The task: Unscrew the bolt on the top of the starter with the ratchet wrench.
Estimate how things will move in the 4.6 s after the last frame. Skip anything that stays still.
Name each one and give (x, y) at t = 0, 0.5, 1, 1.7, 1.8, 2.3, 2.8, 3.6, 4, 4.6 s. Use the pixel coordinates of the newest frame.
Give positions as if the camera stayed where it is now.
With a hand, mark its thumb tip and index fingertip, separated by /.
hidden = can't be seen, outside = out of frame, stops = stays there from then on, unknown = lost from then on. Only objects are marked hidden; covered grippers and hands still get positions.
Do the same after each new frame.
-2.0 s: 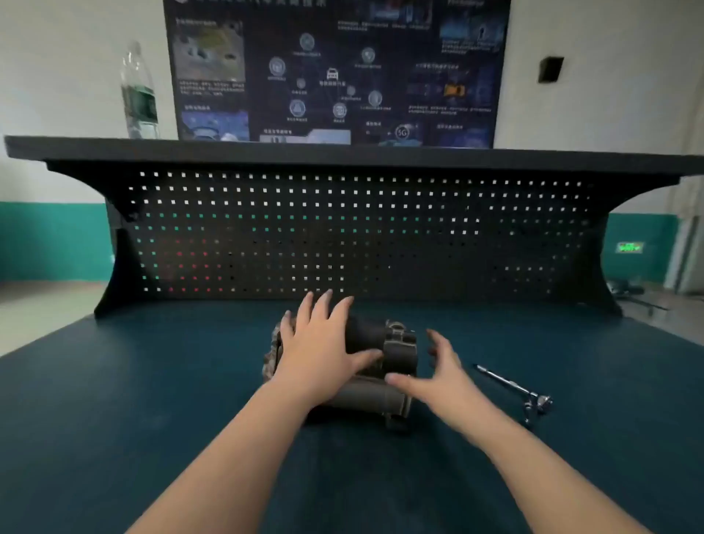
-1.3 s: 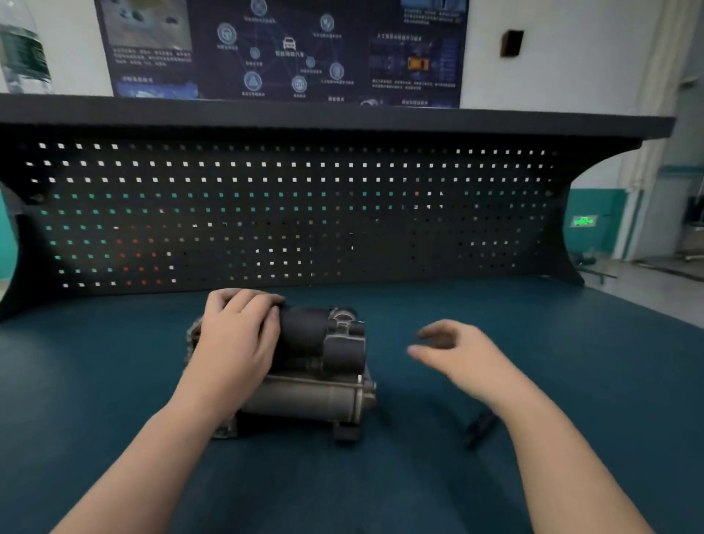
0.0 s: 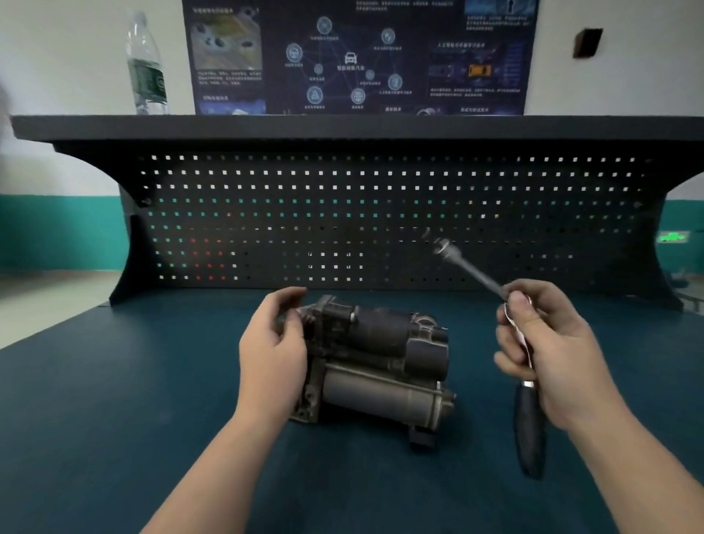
ratchet wrench with black handle and extension bar: (519, 336) (490, 369) (482, 371) (493, 323) (505, 302) (519, 311) (511, 339) (503, 334) (500, 331) (506, 287)
left hand: (294, 311)/(312, 290) (334, 330)/(346, 297) (321, 327)/(324, 289) (454, 331)/(464, 306) (457, 326)/(464, 315) (457, 312)/(458, 324) (459, 323)/(457, 331) (461, 347)/(456, 349) (458, 344)/(459, 345) (467, 331)/(464, 320)
right hand: (507, 299)/(501, 301) (468, 322)/(467, 335) (463, 330)/(462, 339) (475, 322)/(473, 316) (493, 316)/(479, 310) (496, 375)/(481, 402) (479, 416)/(462, 419) (490, 318)/(488, 324) (478, 304)/(481, 314) (486, 251)/(474, 277)

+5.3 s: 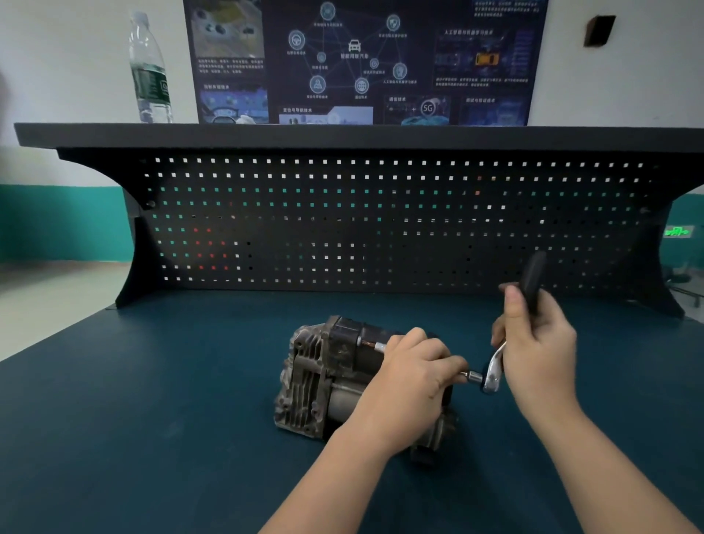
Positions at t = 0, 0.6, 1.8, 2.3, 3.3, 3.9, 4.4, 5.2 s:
ratchet wrench with black handle and extension bar: (496, 362) (493, 364) (488, 375) (487, 371) (490, 357) (494, 360) (494, 364) (499, 391)
left hand: (460, 368)/(462, 367) (458, 373)/(458, 371) (445, 375)/(443, 358) (432, 368)/(435, 362) (468, 374)/(471, 360) (463, 361)/(465, 362) (461, 357)/(467, 355) (461, 359)/(462, 362)
right hand: (513, 284)/(499, 296) (517, 306)/(484, 324) (460, 405)/(492, 363) (481, 370)/(474, 364) (485, 351)/(492, 333) (497, 356)/(481, 328) (499, 363)/(486, 345) (496, 414)/(477, 422)

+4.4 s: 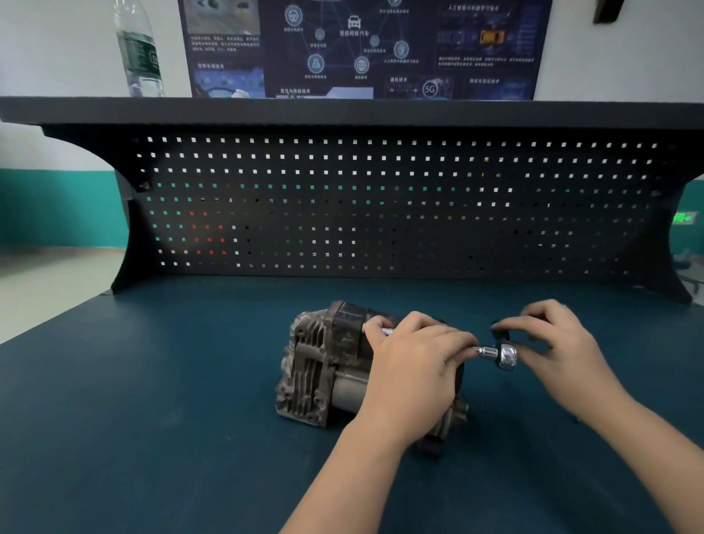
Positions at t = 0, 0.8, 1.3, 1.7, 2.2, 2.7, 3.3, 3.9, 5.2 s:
ratchet wrench with black handle and extension bar: (505, 350) (513, 378) (511, 391) (506, 393) (503, 393) (505, 388) (500, 370) (501, 374) (489, 376)
left hand: (473, 344)/(479, 342) (473, 346)/(474, 349) (489, 353)/(485, 354) (476, 355)/(482, 359) (475, 363)/(482, 360) (474, 342)/(467, 346) (469, 347)/(468, 350) (467, 353)/(469, 357) (474, 361)/(467, 362)
right hand: (509, 349)/(497, 331) (509, 402)/(489, 411) (507, 415)/(484, 422) (501, 416)/(479, 422) (502, 409)/(477, 420) (509, 405)/(476, 422) (496, 346)/(525, 366) (506, 365)/(499, 371) (517, 360)/(494, 342)

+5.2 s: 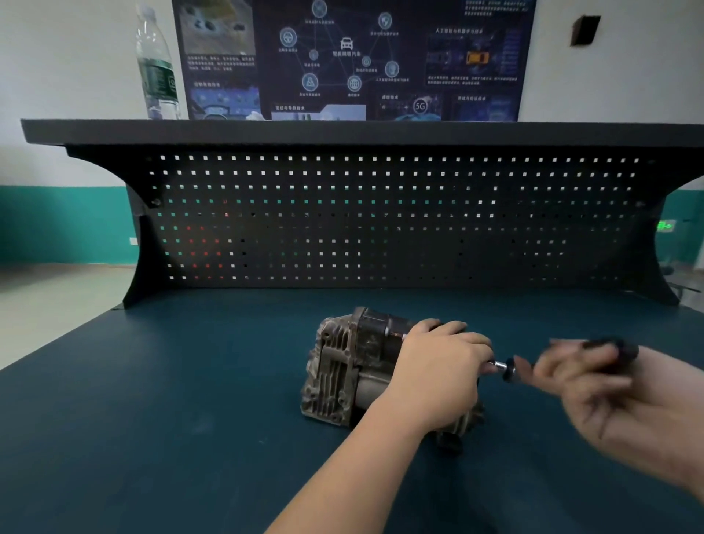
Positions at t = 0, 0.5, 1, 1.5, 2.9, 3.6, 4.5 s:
ratchet wrench with black handle and extension bar: (515, 369) (518, 389) (516, 388) (525, 370) (522, 372) (518, 384) (553, 346)
left hand: (494, 358)/(486, 361) (496, 363)/(486, 365) (480, 352)/(483, 348) (480, 347)/(486, 343) (483, 340)/(485, 338) (482, 346)/(484, 346) (487, 355)/(506, 351)
right hand: (541, 352)/(516, 339) (508, 407)/(490, 421) (504, 414)/(489, 403) (513, 381)/(493, 393) (522, 397)/(499, 380) (516, 410)/(503, 392) (543, 345)/(562, 336)

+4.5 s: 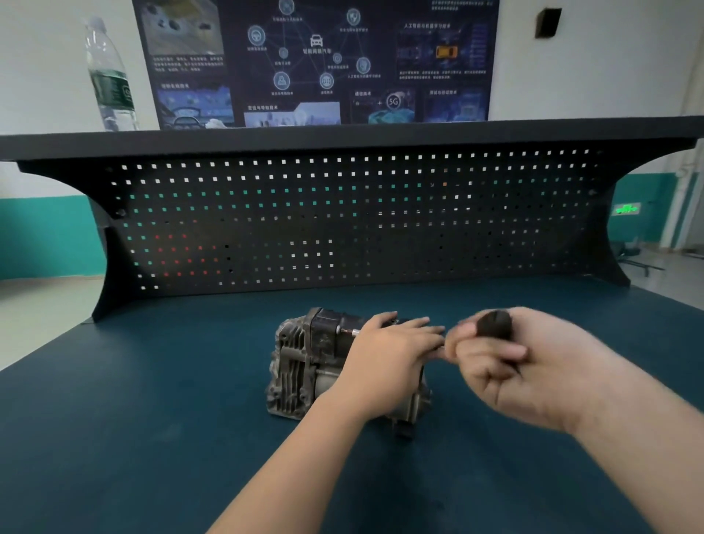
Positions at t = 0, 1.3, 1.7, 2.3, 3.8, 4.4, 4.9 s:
ratchet wrench with black handle and extension bar: (471, 336) (474, 366) (462, 372) (462, 362) hidden (459, 341) (458, 345)
left hand: (431, 346)/(450, 341) (429, 350)/(433, 343) (432, 358)/(433, 351) (436, 356)/(433, 355) unknown
right hand: (465, 335)/(475, 327) (476, 346)/(456, 350) (450, 376)/(451, 386) (456, 357)/(468, 366) unknown

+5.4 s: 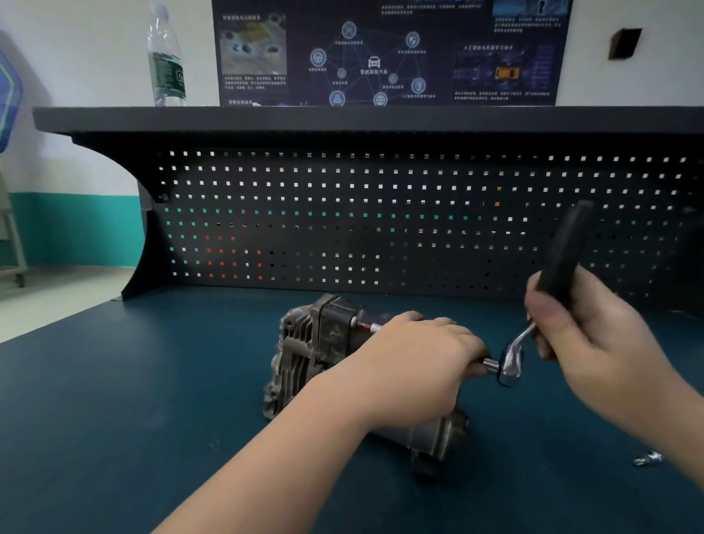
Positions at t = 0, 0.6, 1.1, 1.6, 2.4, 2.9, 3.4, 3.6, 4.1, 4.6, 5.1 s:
ratchet wrench with black handle and extension bar: (517, 348) (519, 347) (503, 351) (519, 352) (517, 356) (520, 348) (516, 346) (509, 362) (515, 343) stops
right hand: (537, 283)/(532, 309) (542, 292)/(524, 308) (517, 311)/(512, 323) (565, 285)/(536, 309) (546, 297)/(527, 314) (540, 286)/(533, 313) (532, 281)/(525, 313) (511, 301)/(505, 330) (516, 281)/(513, 314) (540, 278)/(523, 315) (548, 271)/(518, 301)

